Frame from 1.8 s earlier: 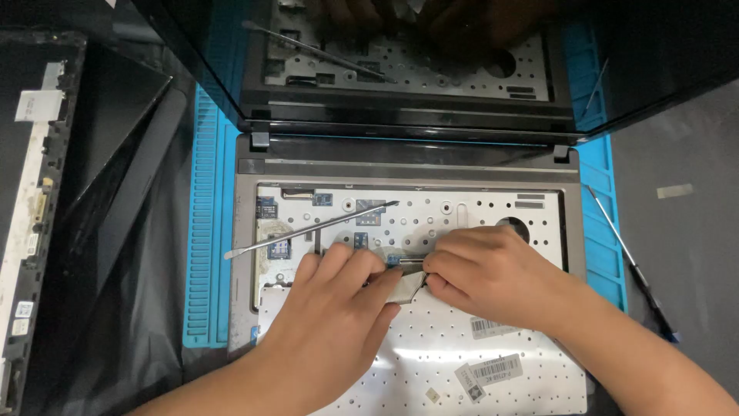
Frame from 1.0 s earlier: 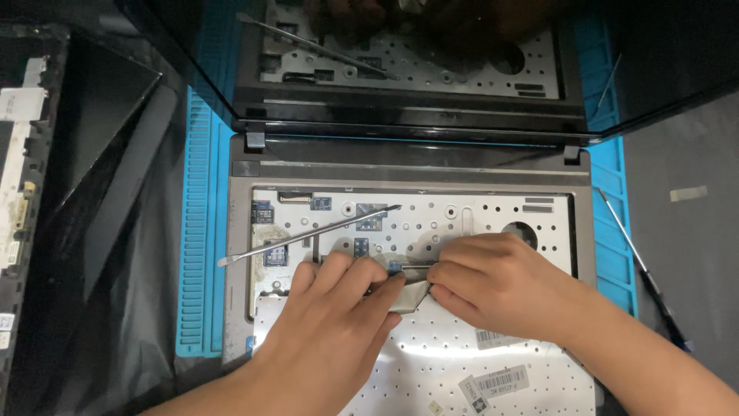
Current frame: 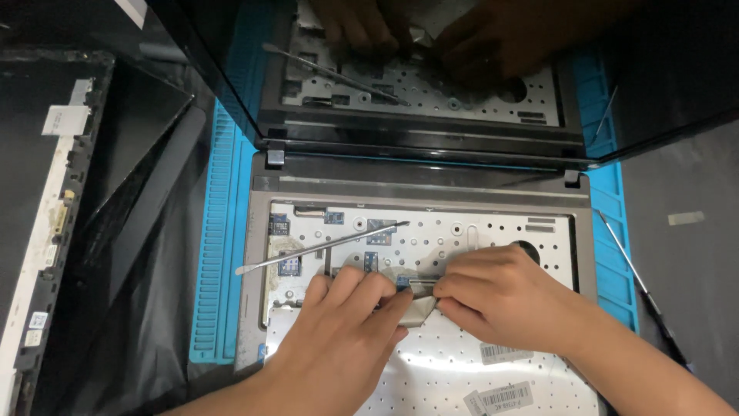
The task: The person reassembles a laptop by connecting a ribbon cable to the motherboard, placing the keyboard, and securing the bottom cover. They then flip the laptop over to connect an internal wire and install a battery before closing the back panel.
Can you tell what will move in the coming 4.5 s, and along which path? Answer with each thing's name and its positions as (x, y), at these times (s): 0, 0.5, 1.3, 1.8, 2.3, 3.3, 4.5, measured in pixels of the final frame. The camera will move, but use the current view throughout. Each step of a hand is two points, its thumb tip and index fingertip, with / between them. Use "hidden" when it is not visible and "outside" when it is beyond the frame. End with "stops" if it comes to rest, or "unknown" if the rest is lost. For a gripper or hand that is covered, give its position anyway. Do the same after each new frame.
left hand: (402, 342)/(410, 297) (399, 338)/(406, 294) (398, 339)/(405, 295) (394, 338)/(404, 290) (390, 330)/(401, 289) (396, 337)/(404, 289) (380, 331)/(401, 287)

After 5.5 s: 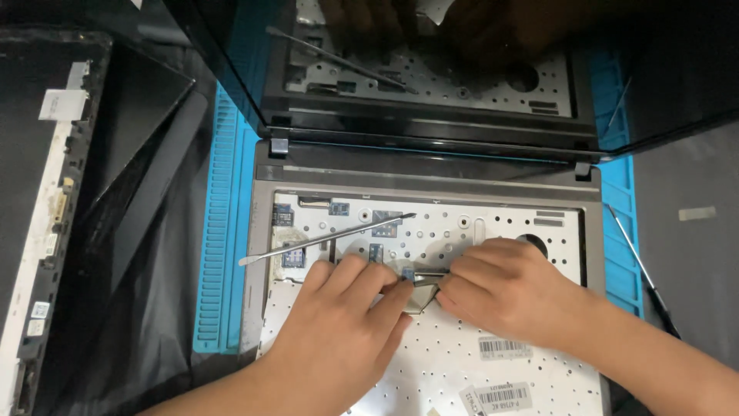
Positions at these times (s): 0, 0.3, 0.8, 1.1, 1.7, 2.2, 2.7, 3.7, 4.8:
black laptop keyboard with ribbon cable: (434, 361) (434, 361) (433, 362) (433, 365) (437, 367) (434, 371) (420, 362) (425, 264) (425, 258)
silver metal spudger: (328, 237) (328, 237) (328, 237) (328, 237) (328, 237) (328, 237) (328, 237) hidden (119, 223)
left hand: (403, 326)/(407, 288) (403, 333)/(407, 292) (408, 336)/(415, 275) (411, 337)/(418, 284) (421, 338)/(417, 287) (408, 364)/(401, 299) (358, 404)/(367, 345) (242, 265)/(245, 235) outside/(12, 303)
right hand: (448, 302)/(462, 294) (460, 302)/(458, 295) (451, 306)/(461, 297) (445, 304)/(460, 295) (472, 299)/(451, 287) (464, 314)/(444, 291) (503, 407)/(471, 343) (550, 266)/(523, 212) (522, 272)/(504, 204)

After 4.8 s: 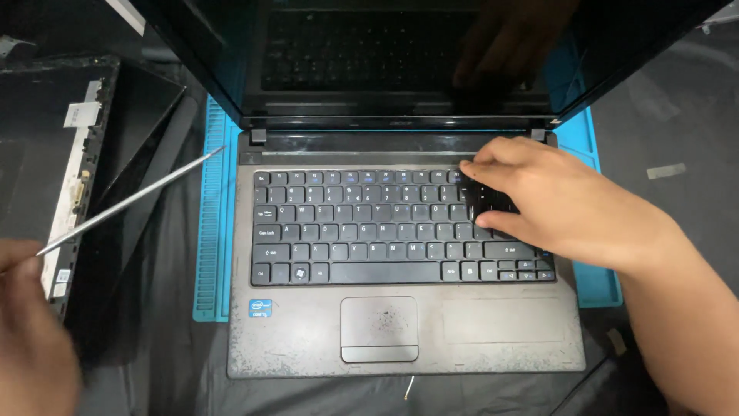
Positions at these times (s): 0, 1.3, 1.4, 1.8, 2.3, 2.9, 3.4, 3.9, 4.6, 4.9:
silver metal spudger: (129, 201) (366, 252) (359, 250) (348, 229) (345, 223) (331, 208) (332, 194) (338, 195) (471, 278) (493, 292)
left hand: (30, 278)/(46, 270) (320, 252)/(319, 237) (314, 256)/(310, 239) (297, 247)/(291, 238) (291, 244)/(285, 237) (276, 214)/(271, 213) (272, 206)/(268, 200) (281, 204)/(276, 198) (421, 297)/(406, 293) (456, 302)/(444, 296)
right hand: (482, 225)/(460, 165) (409, 246)/(388, 189) (407, 249)/(391, 190) (404, 259)/(389, 191) (406, 260)/(391, 193) (480, 239)/(486, 169) (484, 243)/(491, 169) (532, 217)/(549, 159) (508, 275)/(508, 221) (532, 301)/(521, 271)

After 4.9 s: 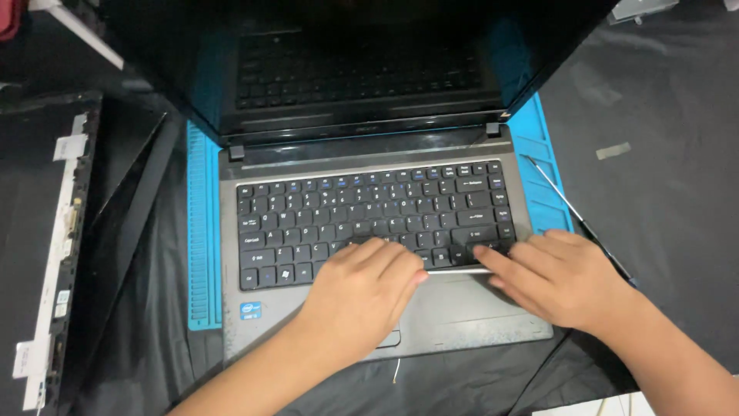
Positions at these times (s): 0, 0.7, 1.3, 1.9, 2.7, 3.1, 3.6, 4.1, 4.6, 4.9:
silver metal spudger: (456, 272) (600, 160) (588, 185) stops
left hand: (420, 282)/(410, 277) (447, 348)/(445, 240) (417, 349)/(430, 317) (416, 358)/(430, 322) (278, 365)/(270, 321) (200, 345)/(227, 308) (213, 339)/(233, 304) (206, 349)/(235, 308) (267, 236)/(233, 189) (270, 220)/(225, 173)
right hand: (494, 277)/(479, 249) (622, 183)/(632, 182) (512, 327)/(506, 316) (507, 328)/(508, 322) (551, 323)/(540, 301) (565, 318)/(541, 294) (520, 363)/(505, 276) (489, 234)/(497, 181) (480, 207)/(493, 169) (481, 187)/(496, 142)

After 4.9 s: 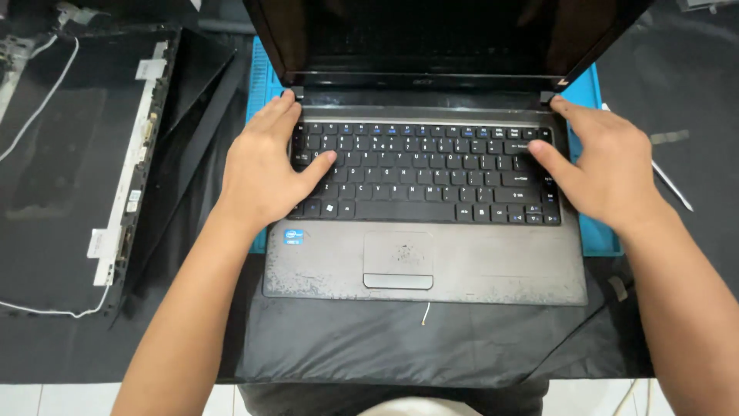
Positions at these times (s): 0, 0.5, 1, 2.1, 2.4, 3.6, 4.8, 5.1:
left hand: (327, 156)/(292, 107) (358, 157)/(327, 103) (355, 158)/(324, 109) (284, 132)/(281, 102) (274, 123)/(270, 97) (274, 113)/(270, 98) (292, 133)/(280, 96) (299, 132)/(282, 95)
right hand: (535, 146)/(557, 101) (514, 155)/(531, 112) (380, 178)/(386, 118) (313, 160)/(300, 110) (308, 159)/(292, 115) (298, 161)/(283, 112) (316, 158)/(312, 115) (318, 157)/(316, 111)

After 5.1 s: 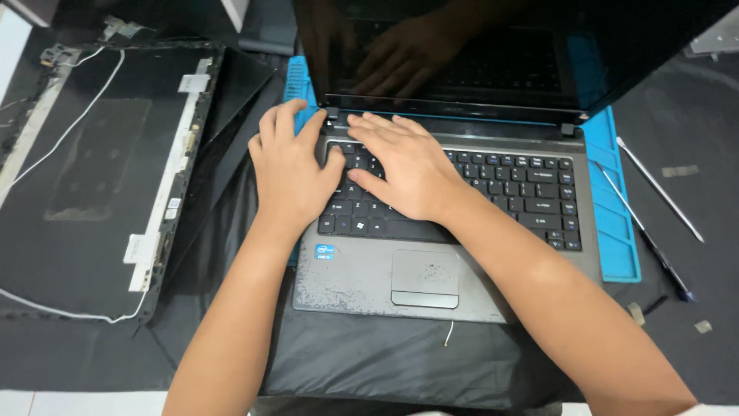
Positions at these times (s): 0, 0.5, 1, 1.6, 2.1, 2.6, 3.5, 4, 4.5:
left hand: (337, 151)/(324, 114) (364, 178)/(369, 141) (388, 191)/(374, 137) (392, 187)/(379, 133) (389, 189)/(379, 134) (400, 221)/(381, 134) (387, 245)/(393, 150) (395, 227)/(391, 154) (396, 234)/(387, 153)
right hand: (354, 176)/(355, 132) (371, 166)/(377, 137) (485, 173)/(491, 139) (580, 177)/(590, 146) (565, 217)/(581, 144) (560, 239)/(571, 150) (556, 239)/(567, 156) (562, 247)/(563, 169) (544, 243)/(547, 167)

